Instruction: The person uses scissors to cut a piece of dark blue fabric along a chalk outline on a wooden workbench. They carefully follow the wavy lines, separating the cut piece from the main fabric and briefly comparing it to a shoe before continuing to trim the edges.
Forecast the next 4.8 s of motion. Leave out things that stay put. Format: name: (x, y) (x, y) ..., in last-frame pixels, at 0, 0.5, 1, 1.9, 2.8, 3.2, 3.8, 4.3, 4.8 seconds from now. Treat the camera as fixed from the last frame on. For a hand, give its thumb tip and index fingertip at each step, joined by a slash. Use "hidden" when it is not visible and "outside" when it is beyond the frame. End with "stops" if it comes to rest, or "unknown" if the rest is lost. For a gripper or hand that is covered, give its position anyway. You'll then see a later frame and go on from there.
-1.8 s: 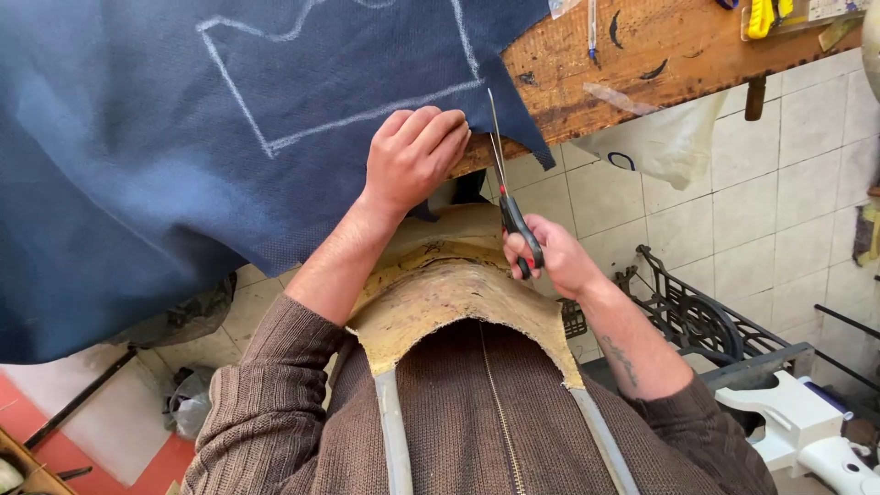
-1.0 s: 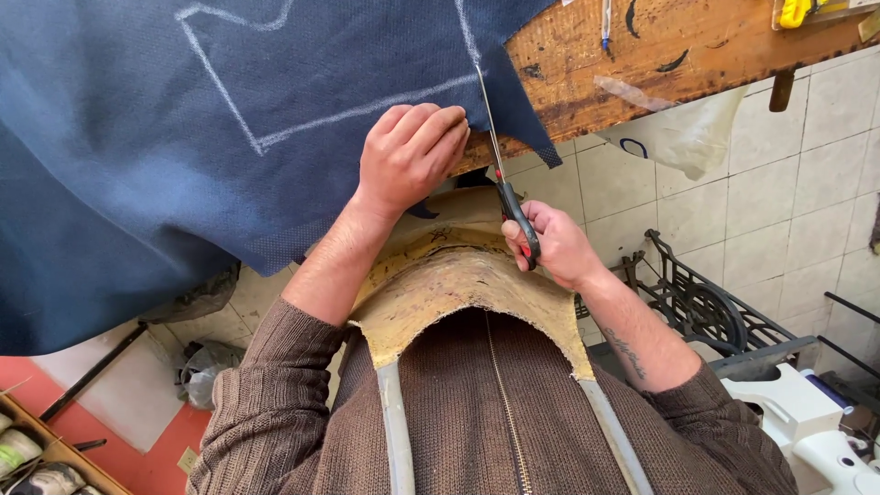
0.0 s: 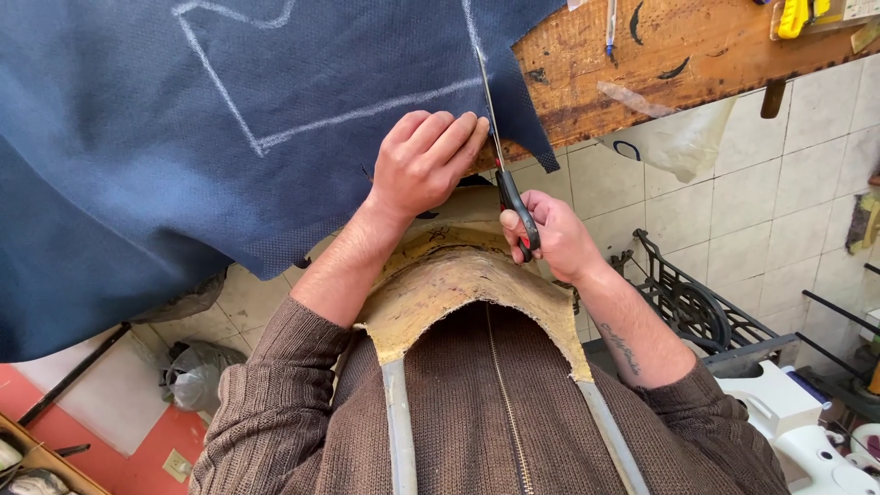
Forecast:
black and red handled scissors: (502, 168) (502, 170) (496, 147) (493, 132) (492, 114) (489, 92) (487, 73) (485, 71) (485, 51)
dark blue fabric sheet with chalk outline: (234, 121) (232, 120) (225, 116) (209, 97) (198, 83) (191, 79) (186, 69) (179, 67) (181, 65)
right hand: (499, 215)/(510, 221) (499, 216)/(511, 223) (493, 195)/(504, 205) (489, 182)/(501, 194) (486, 162)/(498, 180) (486, 140)/(497, 161) (485, 120)/(495, 146) (479, 120)/(491, 144) (482, 101)/(494, 126)

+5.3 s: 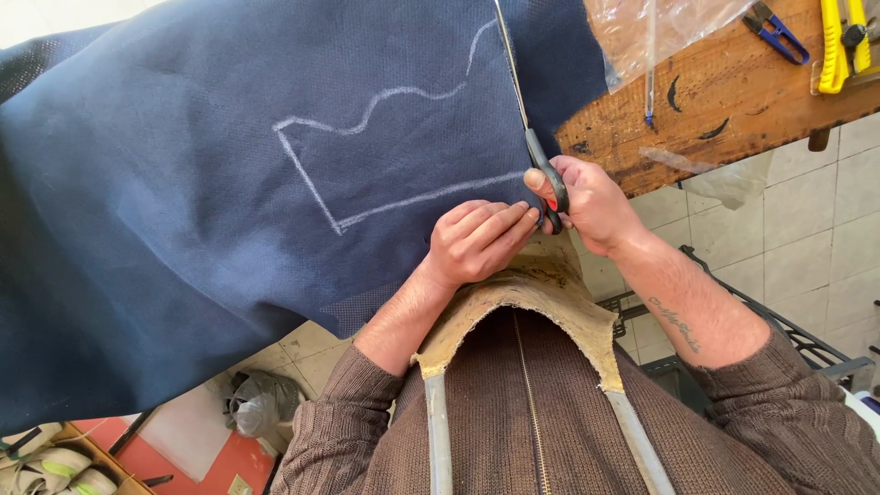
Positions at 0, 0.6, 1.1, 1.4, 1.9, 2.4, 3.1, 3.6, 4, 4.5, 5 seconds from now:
black and red handled scissors: (528, 129) (528, 124) (525, 108) (528, 106) (553, 145) (620, 204) (594, 189) (540, 159) (434, 66) (375, 81) (353, 111)
dark blue fabric sheet with chalk outline: (282, 182) (281, 184) (277, 188) (268, 192) (258, 207) (232, 210) (192, 221) (173, 256) (192, 245) (224, 260) (279, 238)
left hand: (530, 223)/(533, 220) (530, 225)/(533, 222) (529, 227)/(531, 225) (528, 225)/(528, 224) (535, 222)/(533, 211) (288, 247)/(227, 233) (212, 289)/(137, 256) (183, 307)/(114, 266) (195, 304)/(140, 287) (448, 205)/(392, 180) (461, 244)/(418, 220)
right hand: (528, 174)/(539, 192) (524, 166)/(534, 186) (523, 150)/(536, 173) (522, 147)/(536, 169) (560, 200)/(571, 211) (609, 257)/(619, 249) (577, 242)/(596, 231) (558, 217)/(562, 206) (463, 144)/(469, 120) (425, 113)/(420, 81) (417, 135)/(412, 91)

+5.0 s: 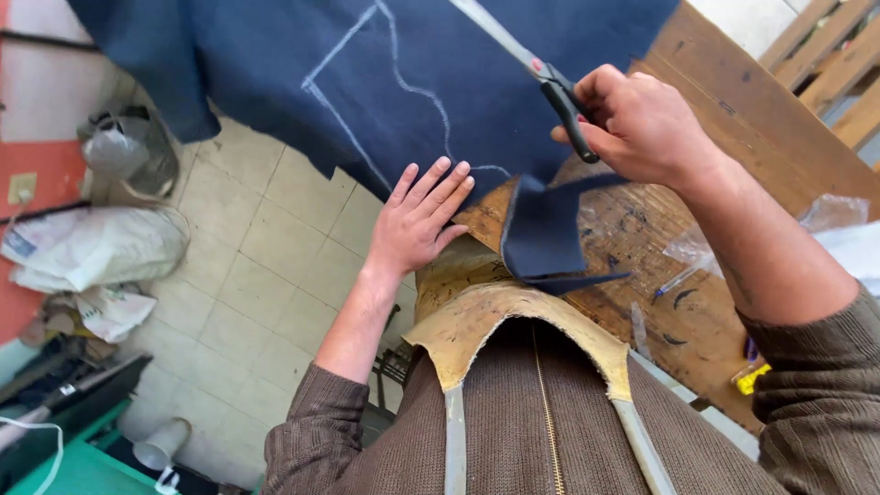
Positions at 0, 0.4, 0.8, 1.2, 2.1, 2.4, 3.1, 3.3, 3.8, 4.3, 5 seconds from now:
black and red handled scissors: (539, 69) (520, 89) (528, 94) (536, 99) (555, 238) (558, 234) (551, 224) (551, 224) (557, 226) (564, 218) (575, 204)
dark blue fabric sheet with chalk outline: (385, 69) (419, 102) (459, 137) (459, 129) (462, 129) (463, 130) (461, 139) (460, 141) stops
left hand: (473, 227)/(473, 180) (461, 253)/(465, 250) (437, 241)/(432, 225) (476, 197)/(489, 202) (489, 194)/(492, 196) (491, 195)/(495, 194) (494, 195)/(499, 195) stops
right hand: (552, 134)/(581, 108) (532, 149)/(542, 139) (540, 145)/(550, 136) (551, 167)/(554, 149) (577, 285)/(586, 286) (577, 281)/(582, 278) (566, 274)/(574, 268) (566, 273)/(576, 268) (576, 275)/(584, 270) (587, 265)/(595, 255) (608, 238)/(623, 229)

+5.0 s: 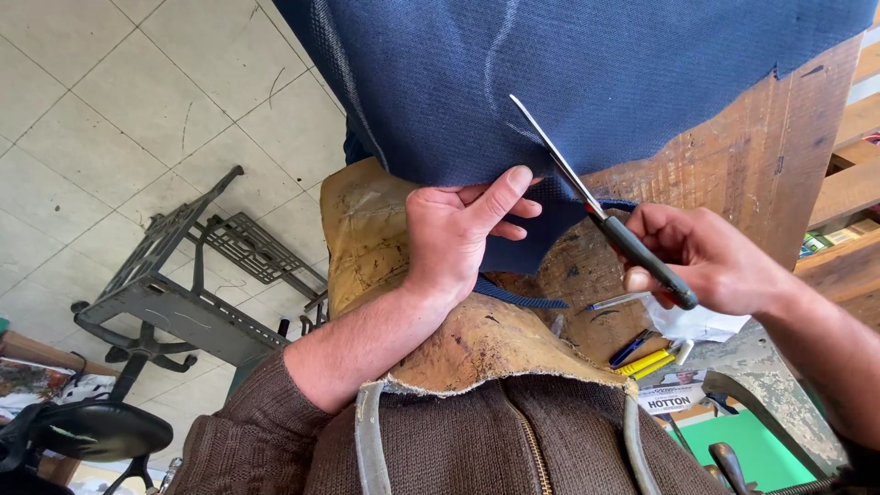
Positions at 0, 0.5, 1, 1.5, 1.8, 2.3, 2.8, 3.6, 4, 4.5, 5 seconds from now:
black and red handled scissors: (597, 212) (617, 196) (606, 194) (605, 195) (606, 196) (594, 192) (593, 196) (570, 202) stops
dark blue fabric sheet with chalk outline: (529, 76) (523, 75) (517, 81) (517, 76) (517, 60) (513, 55) (510, 50) (503, 41) (500, 41) (496, 26) (491, 11)
left hand: (524, 175)/(530, 179) (520, 178)/(526, 186) (519, 187)/(525, 192) (521, 187)/(524, 195) (481, 174)/(487, 180) (491, 175)/(494, 172) (490, 174)/(494, 170) (493, 178)/(500, 173) (492, 177)/(500, 179) (477, 243)/(459, 229) (480, 170)/(510, 154)
right hand: (628, 283)/(635, 268) (666, 269)/(675, 248) (659, 264)/(671, 242) (653, 264)/(668, 247) (658, 270)/(663, 250) (642, 262)/(650, 252) (637, 266)/(642, 256) (607, 270)/(610, 259) (601, 270)/(608, 259) (599, 269)/(604, 262) (608, 269)/(601, 266)

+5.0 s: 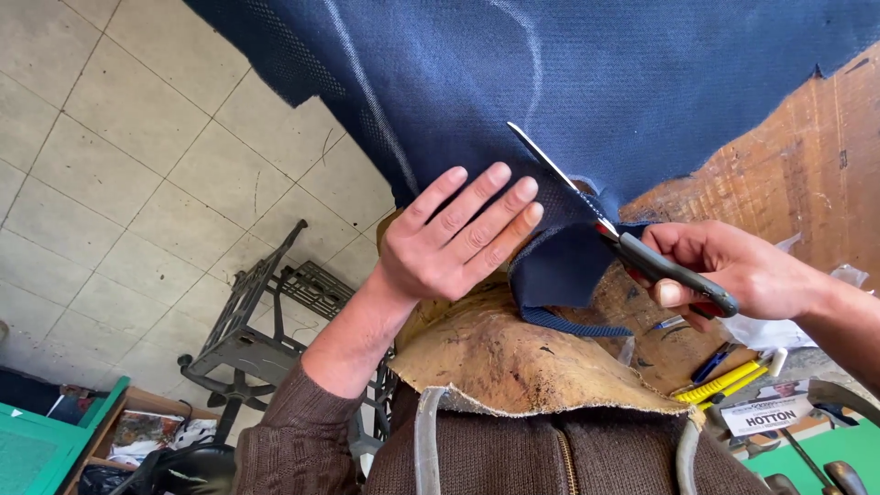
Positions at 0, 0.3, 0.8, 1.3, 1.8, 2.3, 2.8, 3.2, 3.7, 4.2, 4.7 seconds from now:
black and red handled scissors: (609, 230) (602, 225) (599, 230) (578, 230) (580, 244) (568, 250) (552, 267) (548, 275) (526, 282) (518, 290) (501, 294)
dark blue fabric sheet with chalk outline: (502, 85) (496, 81) (497, 83) (489, 77) (435, 36) (421, 17) (416, 8) (407, 6) outside outside outside
left hand: (512, 224)/(538, 206) (508, 243)/(541, 214) (505, 244)/(539, 217) (506, 250)/(543, 218) (500, 259)/(544, 230) (497, 260)/(542, 232) (497, 261)/(542, 236) (491, 258)/(540, 239) (494, 246)/(545, 240) (498, 252)/(548, 243) (495, 253)/(540, 246)
right hand: (658, 295)/(653, 289) (645, 291)/(648, 284) (636, 292)/(647, 282) (611, 298)/(622, 288) (613, 314)/(603, 310) (581, 313)/(592, 309) (564, 321)/(557, 312) (549, 321)/(543, 314) (526, 325)/(509, 329) (507, 322)/(505, 343) (481, 319)/(500, 349)

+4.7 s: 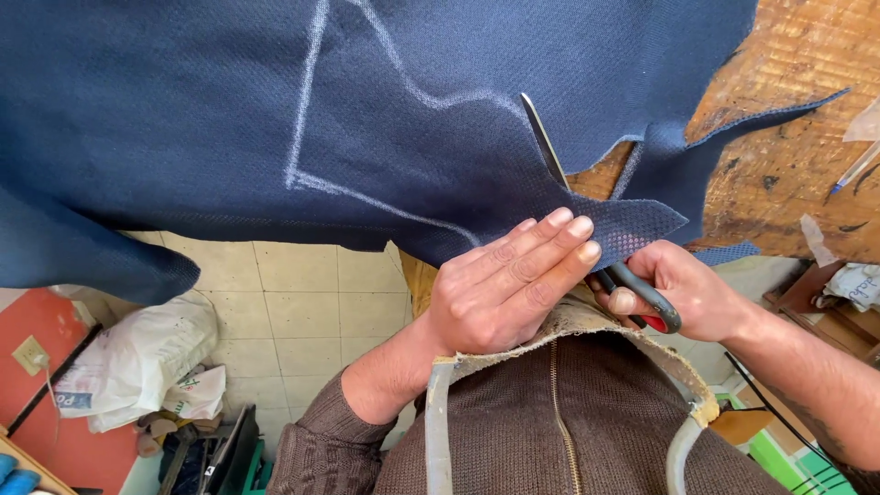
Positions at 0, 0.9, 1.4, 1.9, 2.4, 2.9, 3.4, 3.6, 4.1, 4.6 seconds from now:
black and red handled scissors: (610, 268) (552, 182) (546, 183) (556, 175) (540, 174) (545, 172) (546, 174) (547, 176) (566, 187) (579, 185)
dark blue fabric sheet with chalk outline: (357, 124) (345, 98) (346, 90) (340, 84) (350, 60) (353, 59) (353, 61) (353, 63) (348, 69) (347, 74)
left hand: (554, 285)/(590, 252) (564, 283)/(598, 252) (569, 276)/(598, 250) (502, 259)/(523, 220) (507, 268)/(524, 251) (514, 262)/(531, 250) (510, 265)/(530, 250) (507, 267)/(528, 251) (504, 269)/(524, 254) (501, 271)/(523, 252)
right hand: (604, 304)/(643, 314) (587, 303)/(637, 310) (582, 295)/(620, 311) (598, 284)/(595, 291) (580, 286)/(564, 270) (583, 277)/(572, 266) (588, 279)/(577, 261) (591, 282)/(596, 269) (604, 271)/(606, 254) (629, 261)/(634, 247)

